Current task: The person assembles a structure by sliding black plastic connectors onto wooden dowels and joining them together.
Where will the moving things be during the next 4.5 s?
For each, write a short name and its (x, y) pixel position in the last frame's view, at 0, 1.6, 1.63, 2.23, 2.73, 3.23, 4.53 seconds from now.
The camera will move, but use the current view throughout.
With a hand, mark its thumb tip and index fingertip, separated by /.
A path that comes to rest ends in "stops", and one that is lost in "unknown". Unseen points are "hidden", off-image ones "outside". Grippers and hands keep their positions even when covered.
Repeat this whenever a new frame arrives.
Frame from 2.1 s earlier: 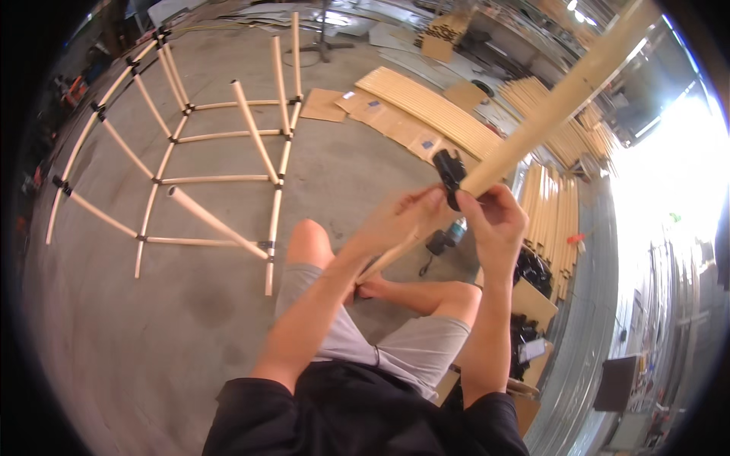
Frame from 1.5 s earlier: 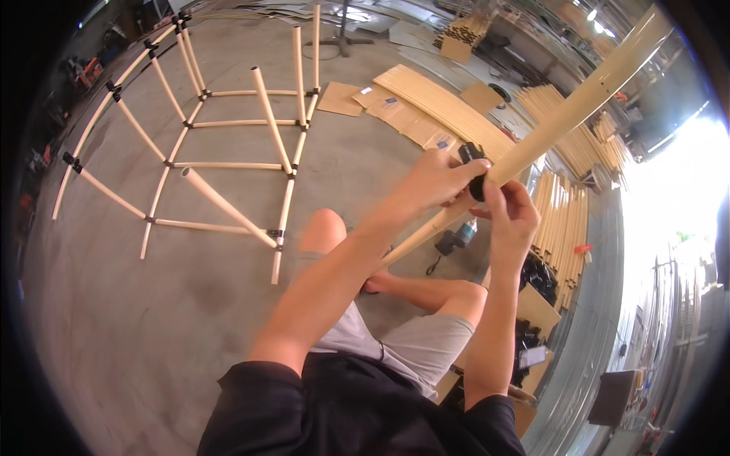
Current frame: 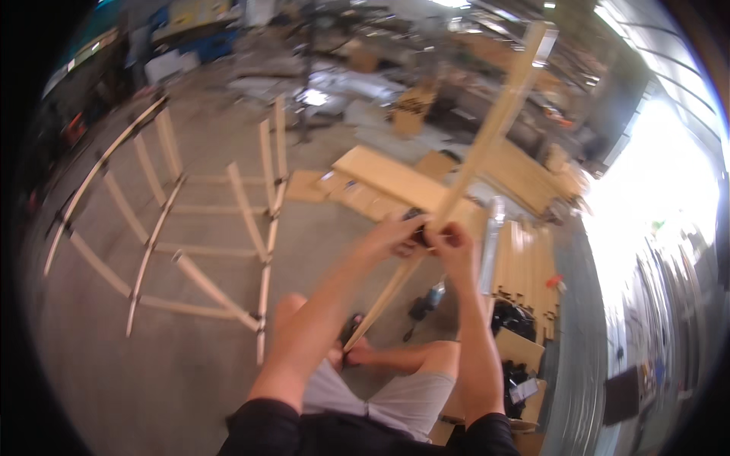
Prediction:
long wooden dowel: (433, 228) (424, 349) (421, 355) (413, 380) (427, 375) (427, 371) (409, 365)
black plastic T connector: (419, 229) (472, 374) (469, 377) (458, 387) (463, 379) (454, 370) (425, 362)
left hand: (431, 214)/(424, 230) (425, 358)/(429, 341) (422, 364)/(426, 348) (416, 387)/(421, 377) (419, 377)/(430, 369) (421, 375)/(427, 366) (413, 375)/(413, 364)
right hand: (429, 231)/(432, 231) (475, 392)/(477, 383) (473, 394)/(475, 386) (468, 398)/(461, 394) (474, 387)/(465, 380) (463, 377)/(455, 368) (435, 369)/(427, 366)

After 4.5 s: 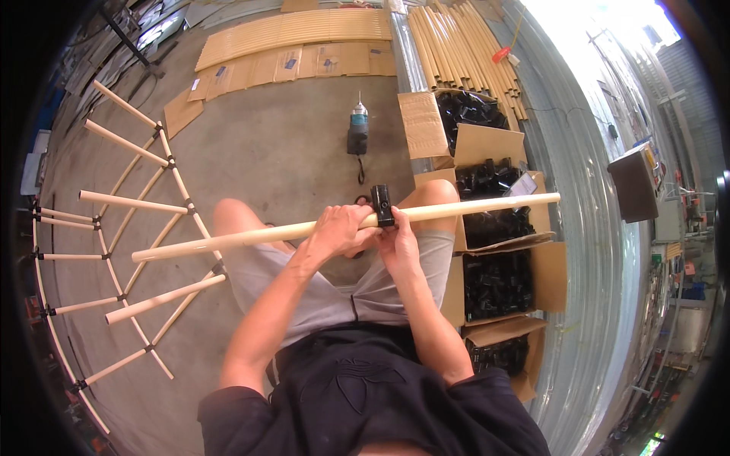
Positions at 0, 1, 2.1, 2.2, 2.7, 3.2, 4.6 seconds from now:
long wooden dowel: (365, 220) (345, 213) (306, 226) (306, 226) (317, 226) (305, 201) (269, 193)
black plastic T connector: (382, 205) (381, 207) (333, 229) (331, 231) (338, 223) (306, 217) (262, 180)
left hand: (374, 230)/(368, 217) (362, 228)/(359, 220) (318, 238)/(323, 223) (317, 236)/(322, 222) (321, 235)/(327, 216) (307, 213)/(307, 187) (253, 215)/(254, 197)
right hand: (398, 208)/(388, 208) (417, 228)/(418, 227) (333, 255)/(327, 260) (333, 254)/(327, 259) (340, 246)/(343, 253) (328, 228)/(325, 200) (276, 205)/(273, 192)

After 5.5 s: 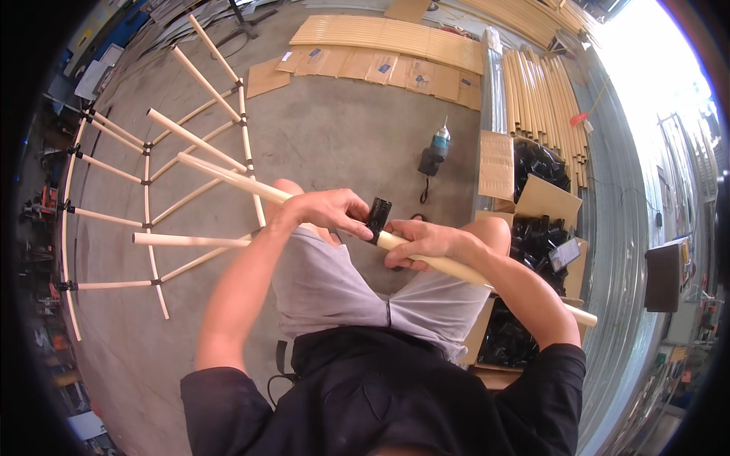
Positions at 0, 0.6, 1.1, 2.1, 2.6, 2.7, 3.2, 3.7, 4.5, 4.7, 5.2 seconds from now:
long wooden dowel: (376, 237) (386, 227) (391, 226) (395, 231) (392, 226) (393, 225) (394, 225) (393, 228) (400, 231) (395, 230) (386, 229)
black plastic T connector: (378, 219) (387, 214) (390, 219) (395, 240) (395, 233) (395, 233) (394, 229) (398, 236) (402, 243) (410, 241) (378, 239)
left hand: (368, 238)/(372, 228) (381, 231)/(389, 218) (381, 234)/(394, 204) (383, 242)/(401, 218) (382, 238)/(398, 211) (381, 238)/(398, 211) (383, 236)/(398, 207) (384, 241)/(402, 214) (394, 249)/(412, 224) (393, 243)/(414, 223) (367, 235)/(387, 222)
right hand: (391, 256)/(382, 244) (404, 250)/(397, 229) (408, 221)/(399, 214) (398, 221)/(392, 221) (401, 216)/(396, 219) (402, 215)/(397, 219) (400, 215)/(396, 218) (402, 223)/(403, 226) (405, 228)/(408, 228) (404, 229)/(409, 232) (380, 225)/(384, 225)

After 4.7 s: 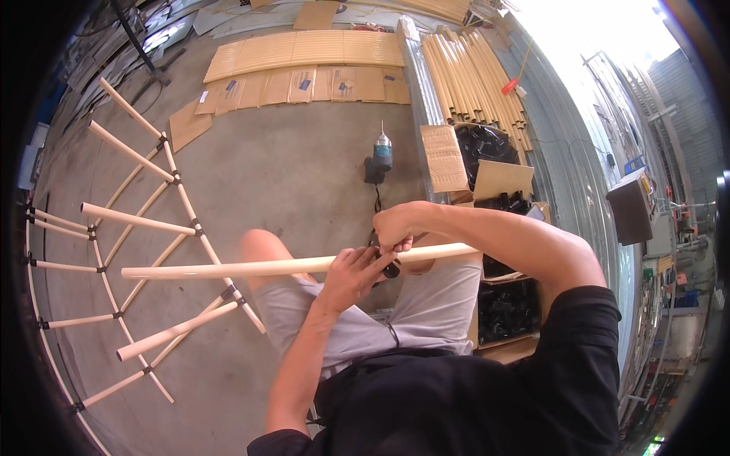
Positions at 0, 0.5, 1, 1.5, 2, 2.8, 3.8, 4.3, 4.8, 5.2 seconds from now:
long wooden dowel: (371, 260) (361, 260) (342, 244) (334, 248) (327, 253) (319, 242) (355, 242) (306, 216) (274, 233) (267, 236)
black plastic T connector: (389, 267) (357, 273) (324, 241) (316, 251) (314, 260) (300, 256) (362, 258) (292, 242) (256, 257) (249, 257)
black plastic cross connector: hidden hidden hidden hidden hidden hidden (564, 285) (528, 267) (548, 269) (552, 274)
left hand: (373, 273)/(390, 250) (344, 273)/(362, 255) (333, 253)/(329, 228) (328, 263)/(334, 235) (331, 260)/(334, 244) (314, 254)/(317, 238) (359, 245)/(364, 230) (294, 222)/(307, 203) (253, 240)/(266, 221) (248, 240)/(260, 223)
right hand: (379, 256)/(384, 256) (354, 259)/(356, 256) (397, 257)/(396, 257) (471, 330)/(469, 332) (461, 297)/(461, 296) (489, 369)/(483, 374) (569, 285)/(562, 285) (529, 273)/(526, 271) (546, 284)/(550, 273) (554, 287)/(562, 273)

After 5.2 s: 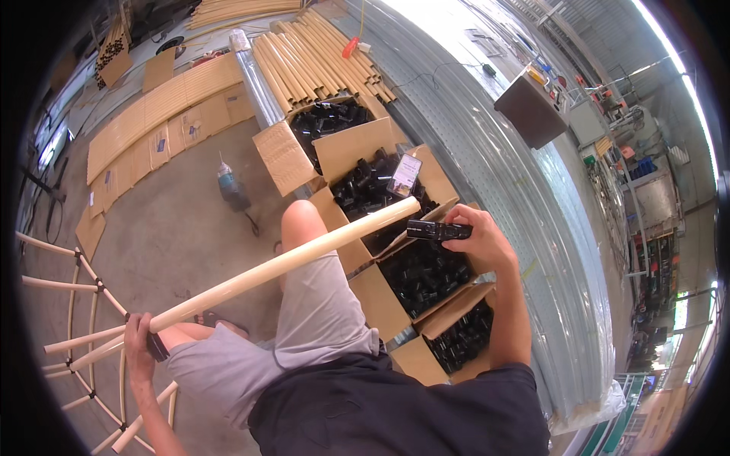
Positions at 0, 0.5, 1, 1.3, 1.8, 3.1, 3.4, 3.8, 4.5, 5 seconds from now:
long wooden dowel: (160, 321) (163, 332) (164, 338) (164, 344) (172, 352) (166, 336) (169, 346) (174, 340) (197, 325) (202, 325)
black plastic T connector: (156, 345) (162, 355) (163, 360) (163, 365) (168, 373) (160, 356) (163, 365) (169, 358) (200, 340) (201, 341)
black plastic cross connector: (439, 230) (426, 224) (418, 210) (410, 201) (409, 213) (384, 211) (388, 220) (404, 214) (418, 199) (429, 192)
left hand: (150, 332)/(148, 315) (157, 339)/(156, 326) (157, 345)/(157, 334) (158, 351)/(159, 343) (165, 361)/(166, 351) (158, 346)/(163, 336) (157, 354)/(163, 341) (164, 352)/(167, 339) (188, 333)/(186, 323) (189, 334)/(186, 322)
right hand: (448, 244)/(451, 225) (433, 235)/(433, 221) (421, 219)/(413, 203) (425, 184)/(403, 183) (423, 176)/(395, 189) (390, 168)/(369, 205) (396, 189)/(374, 217) (387, 216)/(392, 211) (405, 199)/(414, 203) (414, 194)/(417, 193)

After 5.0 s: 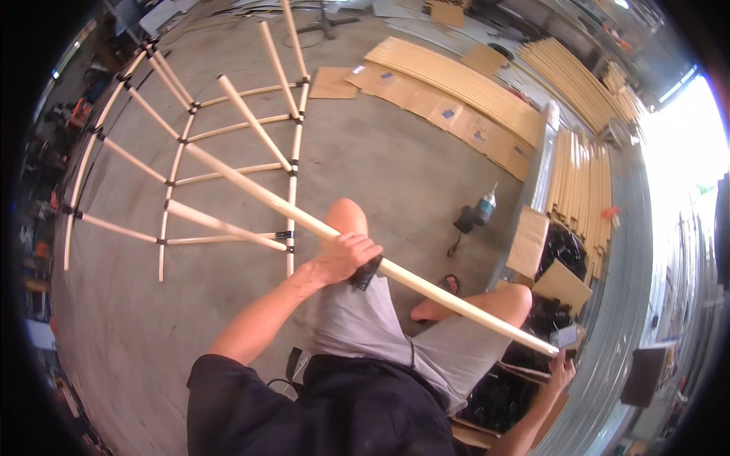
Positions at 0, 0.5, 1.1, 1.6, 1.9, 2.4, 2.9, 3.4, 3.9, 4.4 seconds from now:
long wooden dowel: (383, 266) (369, 260) (371, 259) (373, 258) (372, 258) (380, 255) (408, 229) (423, 237) (447, 265) (410, 297)
black plastic T connector: (366, 271) (348, 263) (349, 263) (352, 262) (351, 262) (361, 262) (387, 240) (417, 221) (422, 272) (399, 301)
black plastic cross connector: (567, 356) (562, 354) (559, 353) (560, 343) (558, 341) (573, 329) (601, 307) (569, 293) (536, 304) (474, 327)
left hand: (365, 257)/(375, 248) (353, 250)/(360, 242) (354, 249)/(363, 241) (353, 248)/(366, 241) (357, 250)/(364, 245) (365, 247)/(373, 240) (389, 223)/(396, 219) (403, 252)/(401, 242) (412, 261)/(434, 246) (388, 290)/(392, 278)
right hand: (560, 348)/(560, 348) (563, 348)/(559, 351) (557, 348)/(551, 359) (556, 338)/(553, 346) (554, 338)/(551, 346) (569, 326)/(565, 336) (597, 304)/(595, 312) (570, 287)/(569, 290) (521, 301)/(539, 291) (456, 333)/(479, 322)

